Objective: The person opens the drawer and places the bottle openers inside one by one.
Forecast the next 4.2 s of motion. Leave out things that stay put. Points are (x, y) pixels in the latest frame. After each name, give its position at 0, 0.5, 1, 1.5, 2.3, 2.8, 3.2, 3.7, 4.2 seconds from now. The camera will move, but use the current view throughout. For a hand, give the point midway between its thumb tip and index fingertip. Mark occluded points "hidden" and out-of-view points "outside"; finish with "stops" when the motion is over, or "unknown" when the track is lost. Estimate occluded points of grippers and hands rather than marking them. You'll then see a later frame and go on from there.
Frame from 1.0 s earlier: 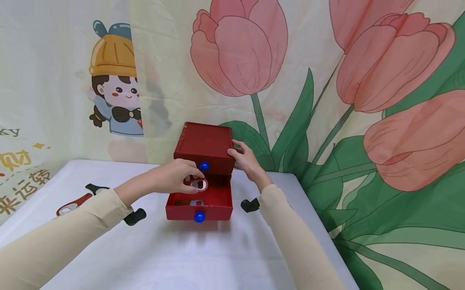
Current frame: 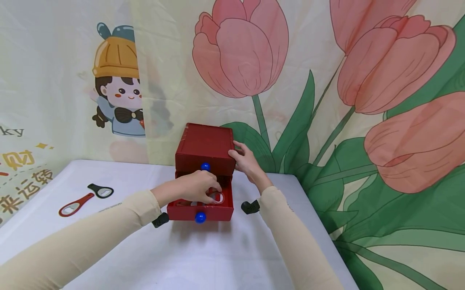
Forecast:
left hand: (216, 200) (218, 203) (219, 203) (211, 194) (185, 182) (169, 186) (165, 198) (168, 218) (180, 224)

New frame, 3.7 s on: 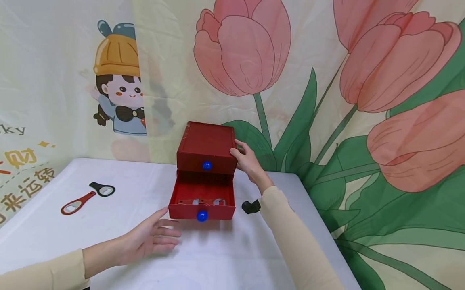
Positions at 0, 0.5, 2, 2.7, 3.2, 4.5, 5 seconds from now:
red drawer with blue knob: (203, 200) (203, 200) (204, 196) (203, 189) (204, 186) (206, 179) (205, 179)
left hand: (170, 217) (181, 223) (204, 209) (202, 197) (204, 191) (205, 182) (205, 181)

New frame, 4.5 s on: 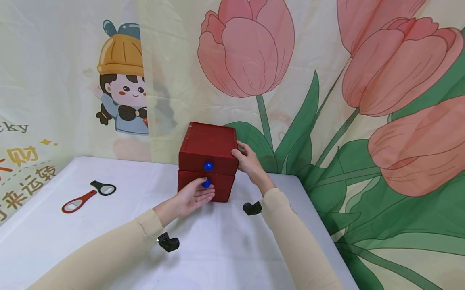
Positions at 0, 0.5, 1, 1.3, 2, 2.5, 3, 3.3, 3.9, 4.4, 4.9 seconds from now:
red drawer with blue knob: (215, 196) (215, 196) (215, 196) (215, 196) (215, 196) (205, 194) (205, 194) (205, 194) (205, 198) (204, 201) (203, 204)
left hand: (206, 182) (206, 182) (206, 187) (202, 193) (201, 199) (203, 197) (204, 198) (204, 198) (203, 204) (202, 211) (201, 215)

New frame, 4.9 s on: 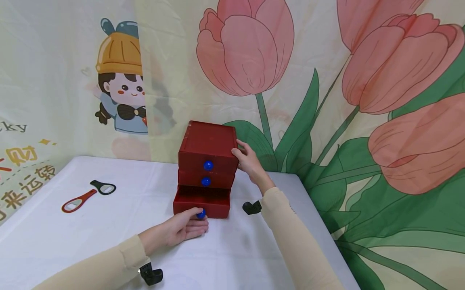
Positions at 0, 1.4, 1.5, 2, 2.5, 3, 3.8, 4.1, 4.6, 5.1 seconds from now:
left hand: (200, 214) (200, 227) (200, 228) (199, 229) (188, 230) (169, 229) (138, 204) (121, 195) (93, 191) (78, 198)

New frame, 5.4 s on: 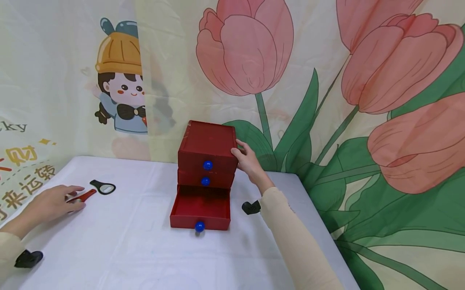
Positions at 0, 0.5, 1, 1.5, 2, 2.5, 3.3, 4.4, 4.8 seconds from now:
red bottle opener: (80, 198) (83, 198) (97, 194) (118, 191) (143, 192) (170, 195) (200, 204) (214, 210) (214, 212)
left hand: (78, 199) (79, 201) (94, 198) (118, 196) (144, 196) (171, 201) (199, 208) (213, 213) (212, 213)

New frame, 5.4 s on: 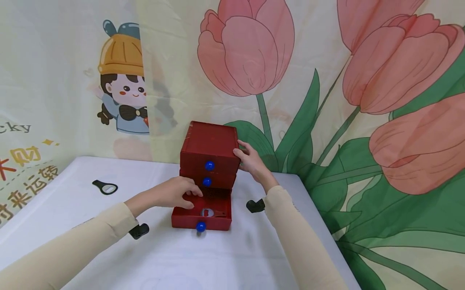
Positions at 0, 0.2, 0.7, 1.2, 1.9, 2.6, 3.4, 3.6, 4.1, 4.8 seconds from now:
black bottle opener: (105, 188) (105, 188) (105, 188) (105, 188) (105, 188) (108, 191) (111, 194) (113, 193) (126, 191) (156, 193)
left hand: (194, 203) (184, 197) (150, 178) (127, 181) (108, 191) (104, 194) (107, 197) (109, 197) (122, 194) (153, 196)

